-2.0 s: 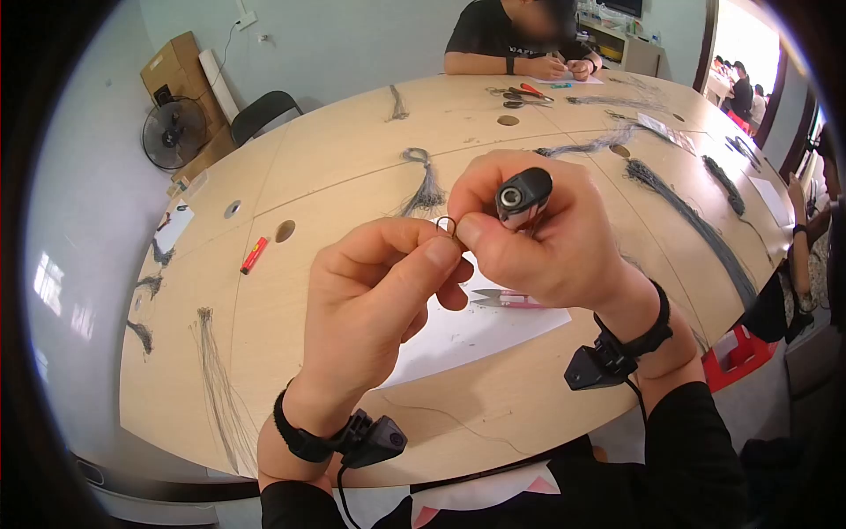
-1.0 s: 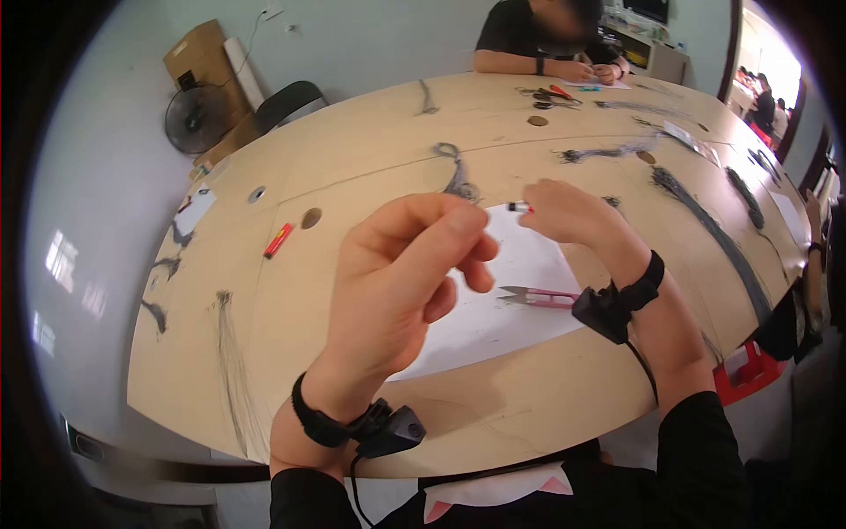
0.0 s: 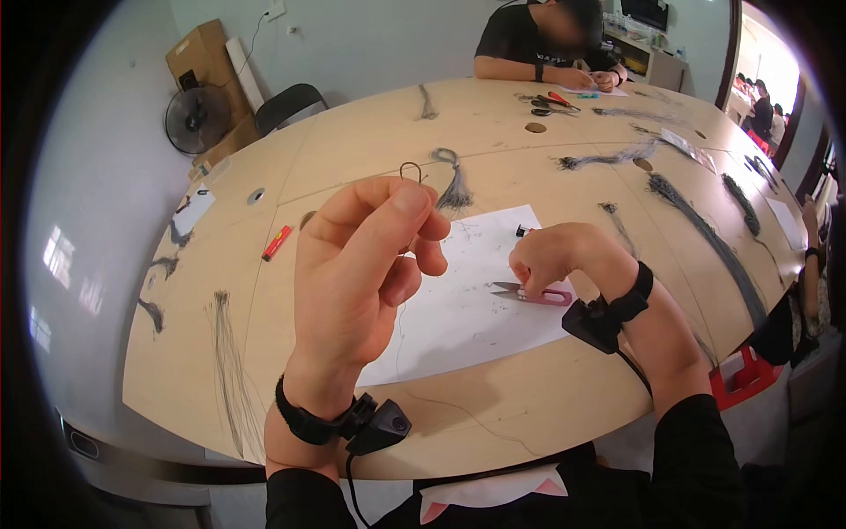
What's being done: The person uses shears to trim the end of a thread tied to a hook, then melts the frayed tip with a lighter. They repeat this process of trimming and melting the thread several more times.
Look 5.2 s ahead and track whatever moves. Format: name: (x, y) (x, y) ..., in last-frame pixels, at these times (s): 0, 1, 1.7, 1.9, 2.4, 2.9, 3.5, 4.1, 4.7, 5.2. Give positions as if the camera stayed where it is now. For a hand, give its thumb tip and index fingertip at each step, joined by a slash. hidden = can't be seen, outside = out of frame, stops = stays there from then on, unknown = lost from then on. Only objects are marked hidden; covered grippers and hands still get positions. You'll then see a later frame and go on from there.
small dark fishing hook with thread: (412, 172) (441, 186) (459, 200) (463, 205) (474, 218) (469, 233) (475, 231) (492, 232) (470, 214) (469, 214)
pink-handled thread shears: (534, 294) (528, 151) (579, 179) (542, 194) (570, 195) (586, 210) (676, 181) (658, 206) (599, 197) (595, 198)
left hand: (404, 193)/(423, 198) (430, 205)/(447, 208) (453, 220)/(471, 220) (446, 221)/(471, 220) (455, 239)/(477, 227) (452, 244)/(467, 228) (466, 260)/(472, 243) (474, 246)/(486, 241) (451, 241)/(477, 213) (451, 246)/(480, 217)
right hand: (534, 301)/(539, 283) (515, 177)/(495, 179) (507, 246)/(523, 198) (479, 261)/(503, 199) (484, 272)/(500, 214) (486, 277)/(501, 216) (515, 274)/(518, 216) (519, 249)/(522, 220) (492, 267)/(499, 204) (492, 269)/(490, 196)

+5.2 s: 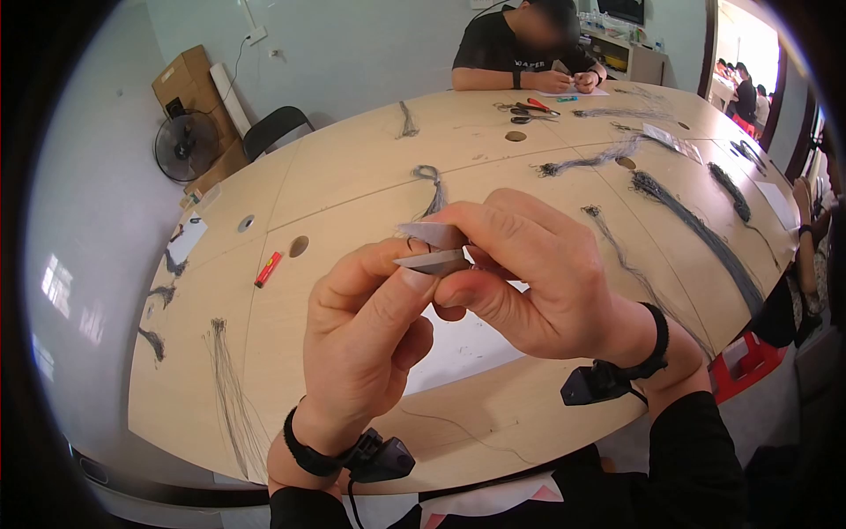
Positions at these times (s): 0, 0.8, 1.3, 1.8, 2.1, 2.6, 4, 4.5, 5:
pink-handled thread shears: (460, 251) (459, 250) (503, 247) (506, 258) (480, 249) (470, 257) (506, 231) (499, 241) (518, 248)
left hand: (405, 275)/(432, 245) (407, 265)/(421, 253) (414, 264)/(421, 251) (415, 260)/(433, 252) (394, 265)/(417, 257) (404, 272)/(425, 252) (428, 270)/(435, 257) (413, 266)/(427, 257) (427, 278)/(434, 265)
right hand: (444, 295)/(441, 224) (447, 294)/(456, 237) (467, 277)/(458, 219) (470, 267)/(476, 230) (458, 289)/(463, 219) (452, 295)/(451, 224) (470, 270)/(473, 237) (463, 274)/(473, 233) (477, 280)/(478, 232)

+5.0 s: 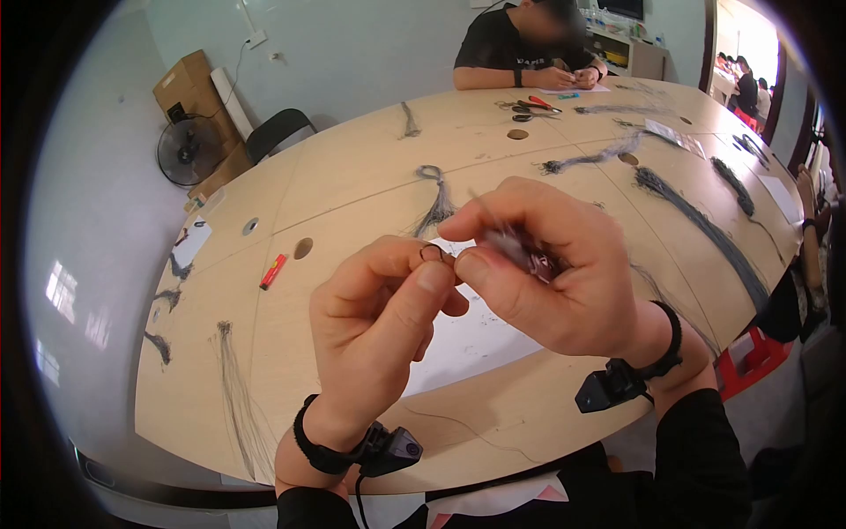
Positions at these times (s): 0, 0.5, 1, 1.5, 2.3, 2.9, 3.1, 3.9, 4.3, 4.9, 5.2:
small dark fishing hook with thread: (432, 251) (421, 246) (410, 240) (432, 262) hidden hidden (432, 265) (432, 263) (432, 261) (425, 254) (416, 253)
pink-handled thread shears: (518, 247) (488, 286) (496, 258) (485, 260) (480, 274) (479, 278) (474, 279) (482, 277) (527, 252) (505, 255) (477, 268)
left hand: (428, 279)/(435, 265) (449, 280)/(455, 267) (394, 259)/(416, 253) (414, 276)/(438, 274) (427, 289)/(443, 281) (430, 287)/(444, 285) (428, 286)/(442, 284) (432, 294)/(449, 285) (435, 294)/(442, 280) (431, 281)/(438, 267) (413, 280)/(425, 255)
right hand: (477, 280)/(477, 232) (480, 287)/(496, 263) (455, 322)/(461, 213) (461, 312)/(462, 225) (467, 321)/(458, 247) (467, 324)/(457, 256) (465, 320)/(461, 251) (470, 325)/(462, 251) (487, 283)/(482, 251) (473, 306)/(481, 241) (449, 324)/(446, 238)

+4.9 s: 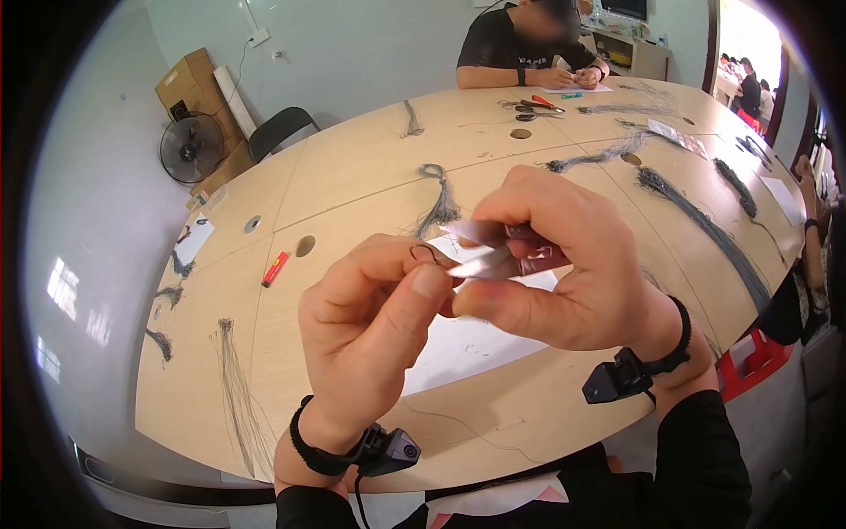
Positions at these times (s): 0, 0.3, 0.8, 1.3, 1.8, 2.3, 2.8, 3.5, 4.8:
pink-handled thread shears: (505, 253) (477, 266) (475, 262) (471, 267) (471, 265) (481, 252) (470, 260) (468, 265) (496, 245)
left hand: (430, 279)/(438, 265) (412, 277)/(425, 252) (422, 284)/(427, 256) (419, 279)/(423, 269) (415, 276)/(424, 265) (422, 270)/(427, 252) (419, 284)/(419, 264) (419, 289)/(410, 262) (432, 288)/(421, 278)
right hand: (473, 304)/(481, 239) (448, 322)/(445, 235) (452, 313)/(458, 237) (450, 319)/(451, 232) (451, 316)/(450, 235) (462, 307)/(461, 226) (449, 313)/(451, 228) (445, 316)/(452, 242) (465, 301)/(463, 232)

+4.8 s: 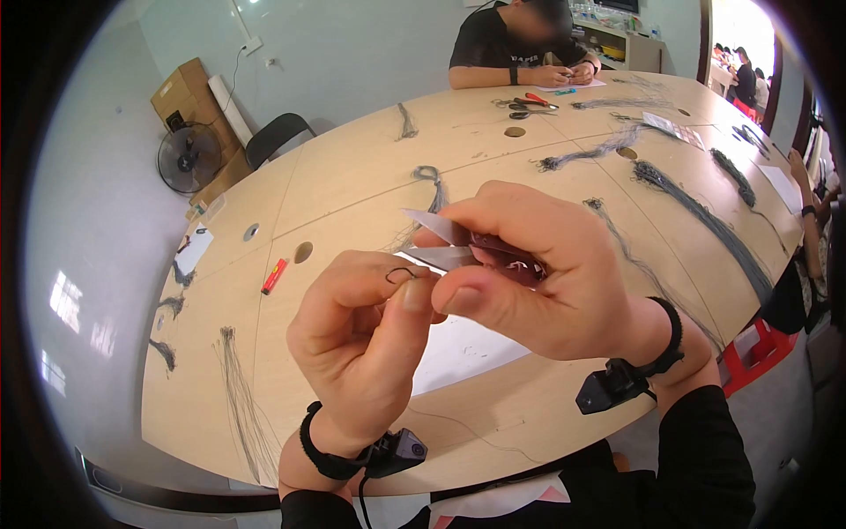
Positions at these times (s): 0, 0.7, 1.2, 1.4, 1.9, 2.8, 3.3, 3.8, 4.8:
small dark fishing hook with thread: (402, 274) (412, 274) (405, 273) (407, 274) (425, 296) (412, 283) (426, 283) (407, 282) (398, 274)
pink-handled thread shears: (476, 249) (500, 256) (486, 263) (469, 283) (469, 289) (467, 279) (499, 278) (464, 282) (457, 257)
left hand: (415, 294)/(403, 284) (420, 294)/(407, 290) (411, 293)/(406, 284) (410, 296)/(412, 289) (420, 313)/(425, 303) (420, 312)/(419, 311) (433, 303)/(425, 298) (412, 308)/(405, 296) (411, 297)/(401, 290)
right hand: (446, 307)/(443, 237) (466, 281)/(462, 245) (456, 344)/(451, 236) (450, 354)/(432, 256) (453, 354)/(433, 263) (457, 324)/(451, 260) (478, 313)/(461, 274) (444, 337)/(437, 262) (448, 300)/(451, 245)

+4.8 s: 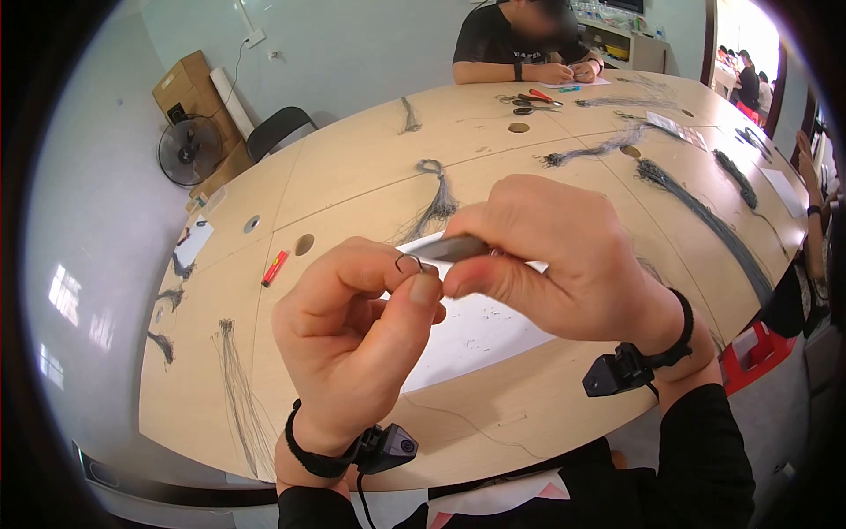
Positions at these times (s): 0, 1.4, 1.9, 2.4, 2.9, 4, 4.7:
small dark fishing hook with thread: (410, 262) (413, 262) (413, 257) (402, 257) (447, 254) (460, 254) (452, 248)
pink-handled thread shears: (469, 246) (469, 259) (466, 257) (464, 255) (515, 248) (512, 261) (510, 228)
left hand: (422, 285)/(413, 278) (418, 287)/(411, 265) (419, 279)/(409, 262) (419, 275)/(411, 261) (445, 272)/(436, 272) (453, 285)/(456, 274) (452, 271)/(463, 261)
right hand: (460, 290)/(463, 234) (440, 316)/(457, 253) unknown

